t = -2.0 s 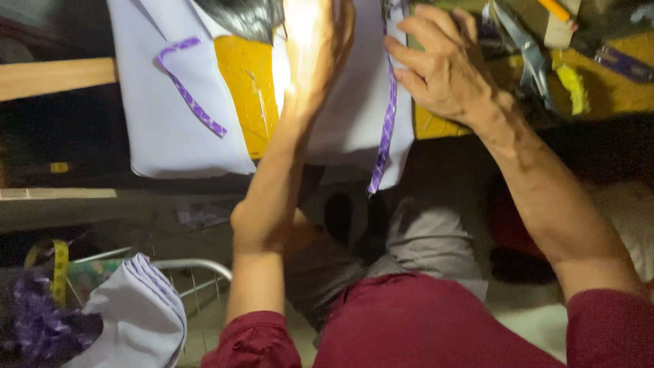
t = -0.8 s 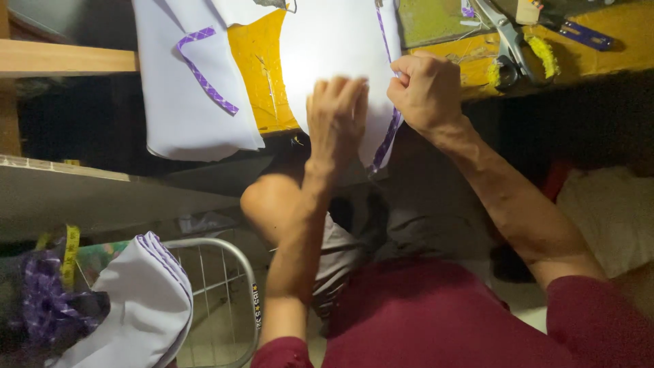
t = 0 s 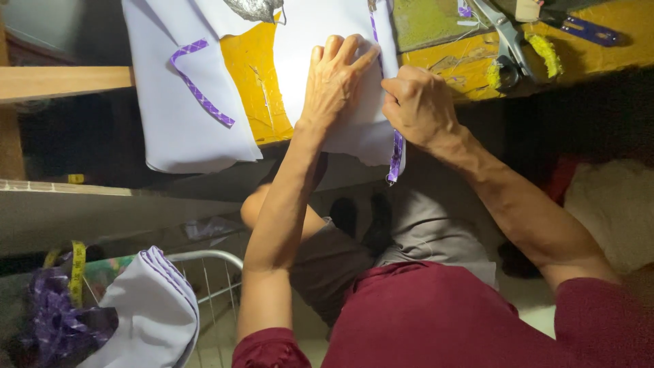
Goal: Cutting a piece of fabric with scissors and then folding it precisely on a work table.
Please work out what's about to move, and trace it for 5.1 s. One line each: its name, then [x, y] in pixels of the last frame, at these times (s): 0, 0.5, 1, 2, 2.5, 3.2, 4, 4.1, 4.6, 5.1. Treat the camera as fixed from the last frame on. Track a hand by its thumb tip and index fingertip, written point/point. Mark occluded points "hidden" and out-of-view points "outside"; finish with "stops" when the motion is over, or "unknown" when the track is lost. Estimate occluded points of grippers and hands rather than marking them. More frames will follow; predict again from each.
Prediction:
left hand: [354, 62]/[375, 44] [361, 65]/[376, 46] [342, 10]/outside unknown
right hand: [396, 95]/[403, 102] [390, 75]/[385, 49] [389, 81]/[381, 57] [385, 52]/[377, 33] [404, 66]/[395, 55] [400, 97]/[399, 91] [399, 106]/[403, 110] [399, 107]/[404, 111] [384, 75]/[377, 43] [389, 74]/[381, 49]

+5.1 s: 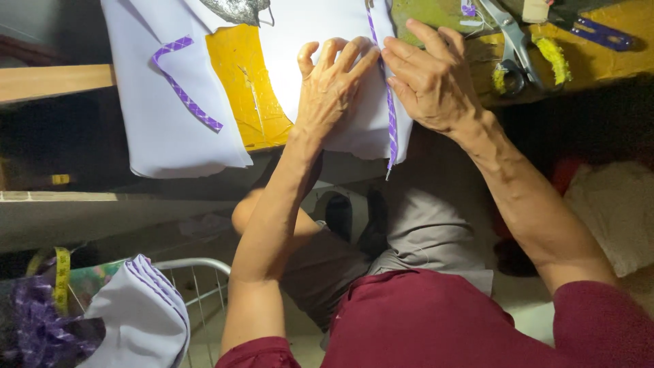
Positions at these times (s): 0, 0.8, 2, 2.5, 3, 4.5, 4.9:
white fabric piece with purple trim: [342, 74] [339, 69] [345, 71] [339, 68] [351, 77] [343, 53] [341, 58]
left hand: [357, 70]/[375, 48] [353, 69]/[371, 47] outside outside unknown
right hand: [391, 78]/[382, 52] [385, 82]/[380, 55] [388, 82]/[381, 55] [385, 58]/[376, 32] [392, 56]/[376, 52] [399, 115]/[394, 112] [397, 120]/[393, 117]

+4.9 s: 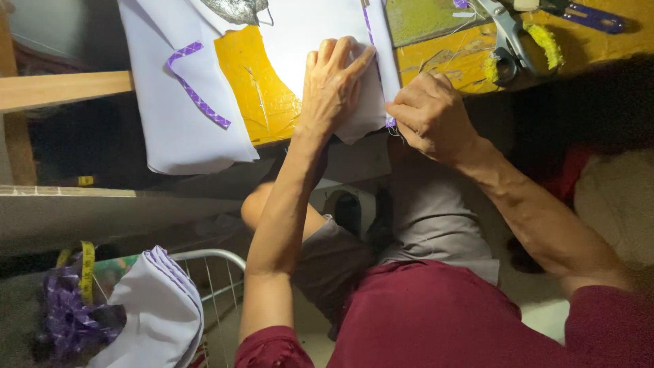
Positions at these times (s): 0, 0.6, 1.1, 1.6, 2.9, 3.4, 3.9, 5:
left hand: [354, 69]/[371, 46] [357, 73]/[371, 48] [358, 72]/[373, 46] [354, 72]/[370, 47] outside unknown
right hand: [394, 113]/[390, 110] [381, 82]/[380, 50] [383, 82]/[381, 49] [380, 87]/[379, 53] [380, 87]/[378, 52] [375, 68]/[372, 33] [381, 58]/[375, 39] [404, 69]/[389, 78]

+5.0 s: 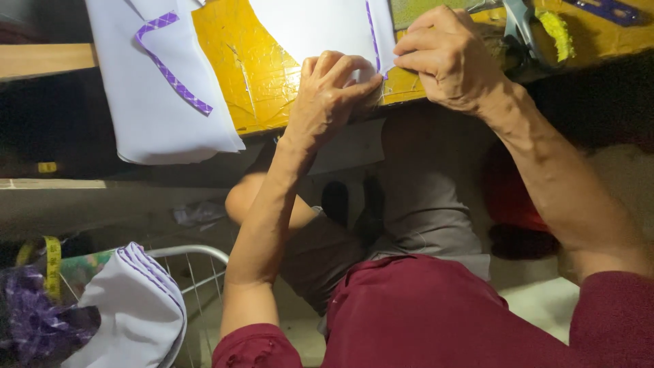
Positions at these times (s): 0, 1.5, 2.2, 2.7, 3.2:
white fabric piece with purple trim: [332, 31] [330, 7] [330, 13] [342, 18] [341, 14]
left hand: [360, 83]/[383, 79] [356, 39]/[375, 11] [342, 41]/[355, 13] outside outside
right hand: [411, 53]/[394, 62] [400, 72]/[382, 70] [400, 75]/[378, 71] [405, 82]/[380, 72] [406, 70]/[380, 61]

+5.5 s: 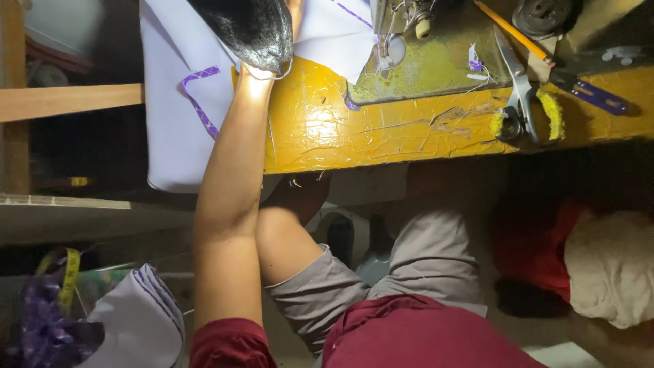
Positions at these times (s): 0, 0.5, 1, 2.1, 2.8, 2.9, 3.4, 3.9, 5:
white fabric piece with purple trim: hidden [300, 63] [242, 152] [237, 157] [238, 170] [239, 169] [243, 168] [294, 169] [334, 219]
scissors with yellow-wrapped handles: [522, 85] [522, 85] [511, 108] [338, 197] [317, 218] [316, 215] [324, 222] [360, 199] [329, 203]

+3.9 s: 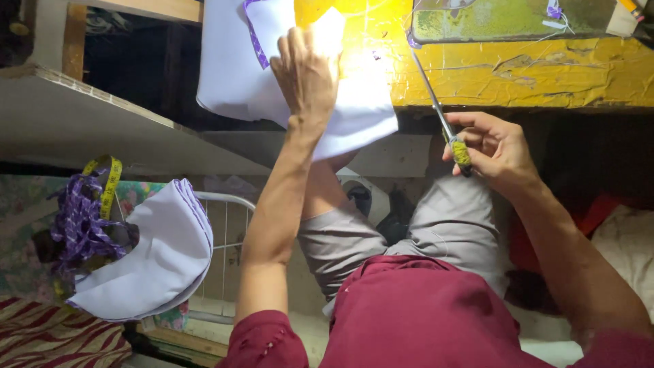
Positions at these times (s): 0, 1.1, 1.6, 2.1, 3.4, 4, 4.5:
white fabric piece with purple trim: [347, 102] [398, 134] [408, 155] [401, 183] [405, 192] [401, 203] [401, 218]
scissors with yellow-wrapped handles: [437, 106] [425, 72] [452, 97] [481, 108] [449, 196] [485, 193] [637, 45]
left hand: [335, 55]/[309, 27] [398, 130]/[398, 107] [415, 162]/[407, 146] [419, 173]/[418, 174] [421, 180]/[423, 185] [414, 189]/[403, 197] [400, 223]/[398, 217]
right hand: [453, 151]/[447, 120] [420, 133]/[440, 83] [432, 152]/[465, 109] [459, 151]/[492, 107] [460, 249]/[455, 204] [488, 228]/[489, 186] [623, 53]/outside

